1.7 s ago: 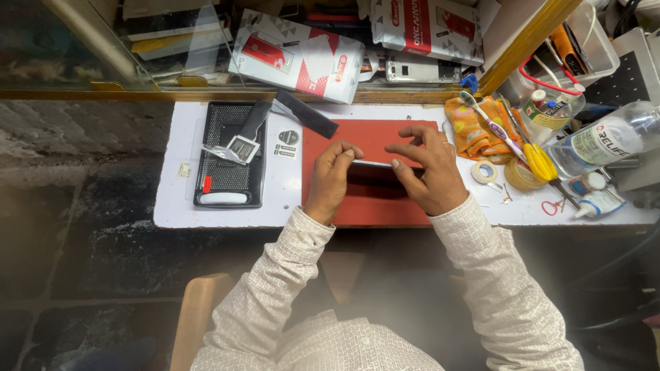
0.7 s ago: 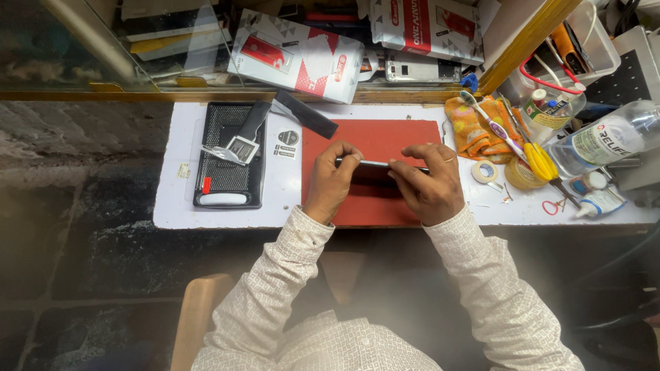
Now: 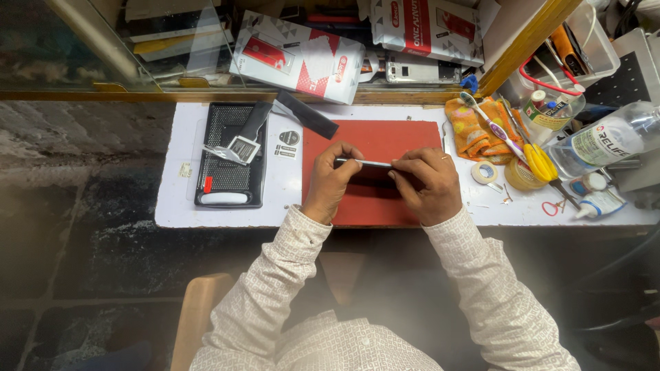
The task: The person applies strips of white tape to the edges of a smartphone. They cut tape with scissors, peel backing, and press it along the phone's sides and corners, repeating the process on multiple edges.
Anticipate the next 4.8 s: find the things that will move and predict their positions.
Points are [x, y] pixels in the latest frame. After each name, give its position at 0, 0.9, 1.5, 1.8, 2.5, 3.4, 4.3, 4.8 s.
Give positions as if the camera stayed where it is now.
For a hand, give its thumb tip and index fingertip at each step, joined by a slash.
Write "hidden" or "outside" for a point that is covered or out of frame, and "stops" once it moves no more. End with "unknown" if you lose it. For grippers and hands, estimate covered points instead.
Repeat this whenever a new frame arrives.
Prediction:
right hand: [393, 173]/[397, 164] [385, 174]/[382, 166] [381, 177]/[369, 166] [377, 175]/[366, 166] [387, 175]/[376, 165] [395, 179]/[383, 168] [396, 178]/[384, 167] [406, 178]/[395, 167]

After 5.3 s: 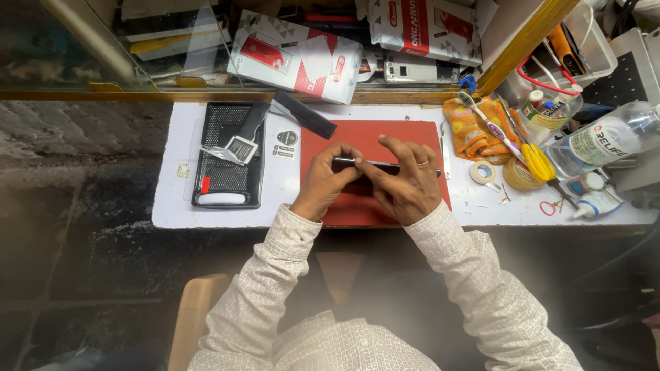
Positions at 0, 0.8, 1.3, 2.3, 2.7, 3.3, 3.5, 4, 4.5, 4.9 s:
left hand: [361, 168]/[359, 160] [363, 161]/[361, 162] [350, 156]/[355, 161] [349, 157]/[353, 162] [348, 154]/[353, 162] [343, 152]/[352, 164] stops
right hand: [381, 180]/[359, 159] [405, 184]/[398, 164] [369, 173]/[363, 156] [365, 175]/[360, 151] [396, 182]/[390, 161] [358, 179]/[353, 154] [377, 181]/[378, 158] [357, 179]/[365, 155] [383, 187]/[392, 155] [341, 190]/[357, 152]

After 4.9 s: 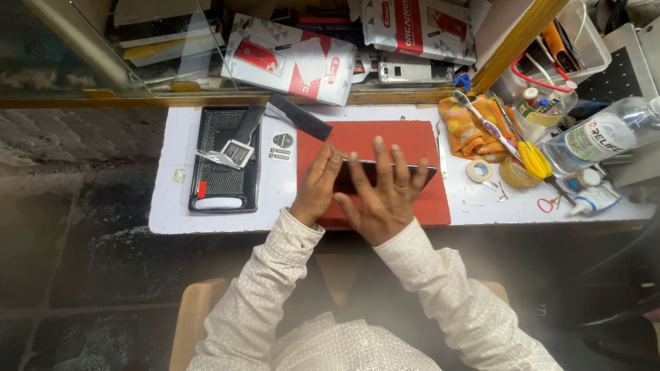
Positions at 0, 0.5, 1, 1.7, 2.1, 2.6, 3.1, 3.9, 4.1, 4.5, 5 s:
small white tape roll: [478, 171] [478, 171] [478, 171] [478, 171] [478, 171] [478, 171] [477, 171] [393, 184] [394, 183] [394, 188] [396, 191]
left hand: [338, 153]/[346, 163] [340, 154]/[346, 164] [327, 155]/[341, 158] [353, 188]/[362, 167] [342, 205]/[358, 188] [343, 199]/[357, 179] [344, 201]/[358, 183] [383, 194]/[383, 175] [384, 190]/[382, 186] [379, 187]/[372, 186] [380, 193]/[378, 189]
right hand: [337, 191]/[352, 153] [400, 187]/[421, 155] [405, 172]/[416, 162] [387, 187]/[378, 176] [388, 218]/[371, 189] [393, 222]/[368, 178] [471, 184]/[479, 170] [395, 198]/[394, 188] [389, 197]/[393, 187] [387, 203]/[391, 189] [392, 205]/[393, 193]

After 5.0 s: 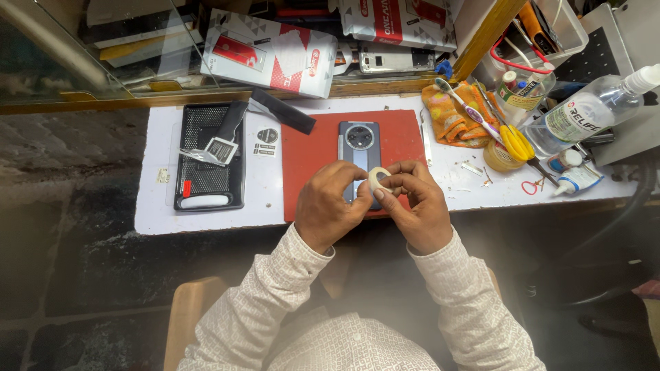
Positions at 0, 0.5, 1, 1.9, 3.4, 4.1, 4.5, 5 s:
small white tape roll: [379, 179] [379, 189] [402, 190] [387, 204] [398, 210] [401, 201] [395, 194] [380, 177]
left hand: [364, 182]/[362, 178] [362, 188]/[355, 186] [343, 189]/[354, 184] [356, 203]/[356, 199] [344, 211]/[341, 216] [376, 216]/[352, 186] [374, 192]/[350, 166] [361, 178]/[333, 156]
right hand: [378, 194]/[379, 183] [379, 203]/[382, 197] [418, 177]/[401, 190] [394, 200]/[391, 187] [383, 211]/[402, 210] [397, 200]/[397, 199] [408, 187]/[406, 177] [518, 138]/[522, 135]

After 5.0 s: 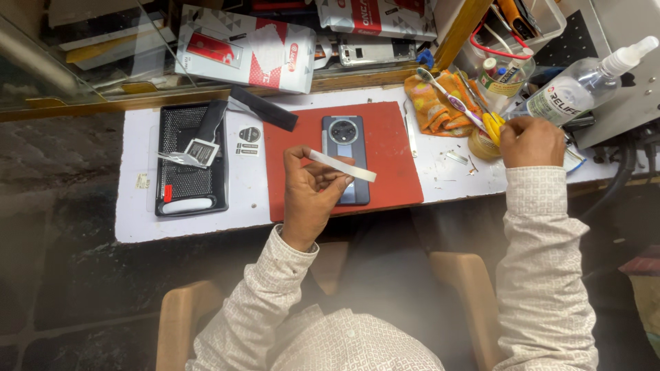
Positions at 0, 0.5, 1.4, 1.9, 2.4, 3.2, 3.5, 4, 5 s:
small white tape roll: [366, 175] [358, 164] [356, 145] [360, 142] [407, 96] [433, 103] stops
yellow-handled scissors: [490, 120] [514, 102] [361, 222] [374, 215] [429, 157] [464, 134] [455, 144] stops
strip of white tape: hidden hidden hidden [321, 140] [328, 133] [348, 154] [359, 170] [386, 185] [389, 158]
left hand: [347, 176]/[318, 155] [340, 165]/[309, 146] [337, 154]/[301, 146] [341, 150]/[302, 136] [344, 151]/[312, 132] [347, 190]/[330, 157] [354, 200]/[343, 171] [326, 199]/[303, 164] [333, 193]/[331, 171]
right hand: [504, 128]/[508, 125] [514, 131]/[534, 125] [379, 242]/[350, 250] [384, 240]/[369, 244] [435, 177]/[426, 182] [439, 146]/[443, 138] [375, 174]/[374, 169] [396, 184]/[392, 179] [383, 196]/[401, 162]

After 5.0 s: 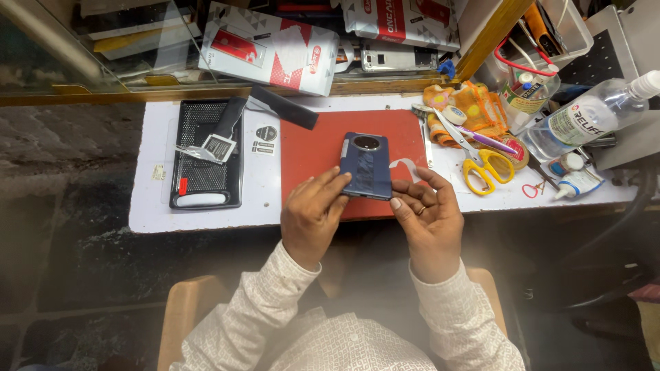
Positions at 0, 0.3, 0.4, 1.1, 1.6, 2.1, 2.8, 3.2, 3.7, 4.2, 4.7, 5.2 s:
blue smartphone: [366, 166] [365, 166] [368, 165] [370, 144] [374, 135] [375, 137] [373, 131] [376, 133] stops
strip of white tape: [404, 165] [408, 168] [419, 178] [389, 143] [382, 125] [380, 124] [377, 119] [376, 115] [379, 109] [379, 108] [382, 117] [387, 118]
left hand: [346, 197]/[345, 175] [352, 181]/[351, 161] [355, 179]/[356, 159] [360, 146]/[351, 135] [351, 127]/[354, 127] [352, 125]/[355, 124] [353, 116]/[358, 122] [352, 114]/[355, 123] [351, 111]/[352, 120] [353, 111]/[355, 123] [355, 111]/[358, 123] [359, 115]/[358, 123]
right hand: [396, 203]/[417, 170] [415, 187]/[420, 169] [430, 178]/[429, 168] [402, 146]/[408, 145] [393, 123]/[405, 123] [385, 123]/[403, 123] [402, 126]/[401, 119] [403, 121]/[400, 111] [416, 103]/[428, 54] [403, 102]/[409, 99] [408, 115]/[412, 117] [412, 120]/[413, 117]

